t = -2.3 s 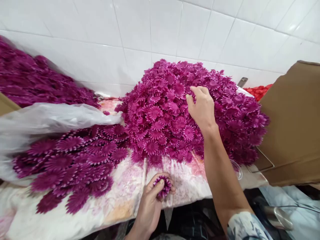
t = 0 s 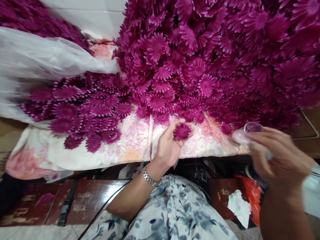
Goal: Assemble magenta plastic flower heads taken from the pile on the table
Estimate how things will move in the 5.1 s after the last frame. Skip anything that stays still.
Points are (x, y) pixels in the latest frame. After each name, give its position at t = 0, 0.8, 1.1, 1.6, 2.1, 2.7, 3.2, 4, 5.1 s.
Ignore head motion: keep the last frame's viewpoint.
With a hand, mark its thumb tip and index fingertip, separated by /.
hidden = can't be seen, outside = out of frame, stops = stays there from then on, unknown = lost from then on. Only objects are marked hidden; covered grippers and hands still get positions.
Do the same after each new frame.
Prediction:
stack of magenta plastic flower petals: (182, 132) (177, 130) (177, 135) (179, 134) hidden hidden hidden (179, 135) (177, 139)
left hand: (176, 123)/(184, 121) (166, 119)/(178, 119) (169, 122)/(175, 124) (180, 119)/(186, 124) (190, 120)/(190, 109) (184, 125)/(201, 114) (184, 129)/(195, 138) (172, 123)/(181, 123) (174, 134)/(173, 132)
right hand: (249, 145)/(245, 137) (178, 160)/(172, 148) (179, 138)/(179, 130) (179, 136)/(176, 138) (197, 125)/(193, 107) (194, 141)/(188, 114) (181, 145)/(178, 113) (181, 142)/(181, 131) (181, 142)/(181, 136)

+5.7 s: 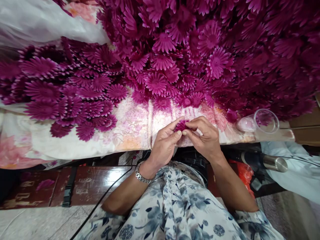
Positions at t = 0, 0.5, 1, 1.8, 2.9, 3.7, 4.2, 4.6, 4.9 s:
left hand: (187, 130)/(187, 118) (181, 129)/(181, 119) (185, 130)/(183, 120) (185, 130)/(184, 120) (182, 125)/(180, 117) (181, 125)/(180, 118) (179, 126)/(179, 118) (181, 126)/(182, 119) (178, 126)/(178, 119)
right hand: (184, 130)/(185, 128) (214, 108)/(213, 104) (183, 128)/(184, 134) (185, 128)/(185, 133) (219, 105)/(229, 93) (213, 109)/(220, 98) (207, 110)/(204, 110) (176, 129)/(177, 131) (217, 101)/(217, 98)

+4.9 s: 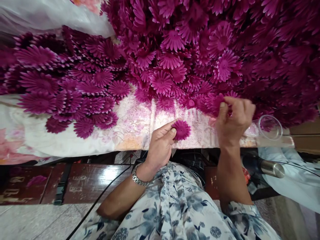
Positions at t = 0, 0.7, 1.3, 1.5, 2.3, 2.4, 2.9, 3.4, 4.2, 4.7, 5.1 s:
stack of magenta plastic flower petals: (182, 129) (181, 130) (180, 132) (179, 129) (182, 131) (182, 131) (175, 132) (174, 132) (171, 133) stops
left hand: (183, 129)/(183, 121) (181, 128)/(181, 121) (185, 131)/(182, 121) (180, 128)/(178, 118) (188, 134)/(184, 120) (185, 131)/(182, 119) (179, 131)/(180, 120) (178, 134)/(179, 121) (174, 131)/(176, 120) (172, 128)/(172, 118) (174, 130)/(174, 120)
right hand: (223, 105)/(222, 102) (217, 110)/(214, 108) (184, 126)/(184, 131) (222, 99)/(222, 93) (190, 122)/(187, 126) (201, 107)/(198, 104) (177, 132)/(176, 133) (177, 132)/(177, 136) (172, 131)/(172, 133) (200, 96)/(203, 87) (172, 129)/(172, 134)

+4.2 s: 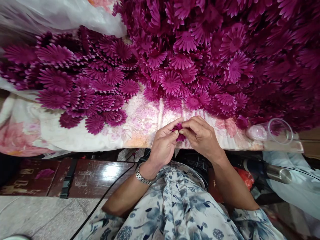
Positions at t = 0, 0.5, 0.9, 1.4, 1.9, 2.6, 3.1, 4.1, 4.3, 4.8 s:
stack of magenta plastic flower petals: (179, 131) (180, 128) (178, 130) (177, 129) (181, 130) (180, 128) (186, 127) (188, 128) (189, 129) (185, 122)
left hand: (183, 130)/(184, 119) (181, 126)/(180, 117) (183, 129)/(183, 119) (180, 127)/(182, 119) (181, 128)/(181, 119) (188, 131)/(185, 115) (194, 126)/(191, 121) (190, 125)/(184, 120) (191, 126)/(186, 121) (186, 119)/(182, 118)
right hand: (181, 129)/(181, 132) (211, 96)/(214, 87) (181, 128)/(180, 133) (180, 129)/(181, 127) (207, 104)/(202, 103) (187, 128)/(185, 131) (194, 126)/(190, 128) (227, 84)/(230, 72) (220, 89)/(218, 86) (245, 89)/(236, 94)

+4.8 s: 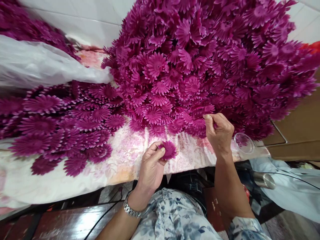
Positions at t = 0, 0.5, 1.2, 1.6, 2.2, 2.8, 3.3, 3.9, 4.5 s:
stack of magenta plastic flower petals: (168, 150) (173, 155) (174, 155) (173, 152) (172, 154) (171, 152) (172, 151) (177, 150) (181, 156)
left hand: (168, 147)/(165, 146) (173, 151)/(169, 150) (177, 153)/(175, 146) (176, 154)/(174, 146) (174, 153)/(172, 146) (175, 153)/(175, 149) (172, 149)/(169, 144) (176, 153)/(174, 144) (181, 160)/(177, 162)
right hand: (209, 117)/(205, 120) (193, 113)/(193, 107) (175, 154)/(174, 150) (174, 155)/(173, 154) (194, 132)/(191, 134) (174, 150)/(173, 155) (199, 127)/(199, 124) (178, 155)/(179, 153) (180, 160)/(183, 157)

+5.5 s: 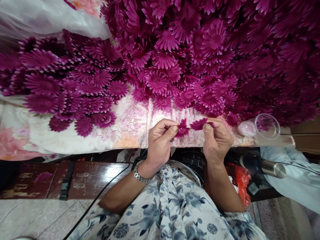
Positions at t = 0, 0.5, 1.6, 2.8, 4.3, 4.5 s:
stack of magenta plastic flower petals: (181, 129) (180, 131) (187, 128) (193, 130) (194, 135) (191, 136)
left hand: (182, 127)/(178, 127) (181, 126)/(179, 122) (185, 125)/(183, 129) (188, 130)/(192, 132) (186, 137)/(188, 140) (187, 134)/(191, 139)
right hand: (207, 124)/(205, 125) (202, 125)/(202, 134) (219, 100)/(216, 100) (197, 123)/(196, 127) (191, 128)/(196, 131) (188, 133)/(194, 135)

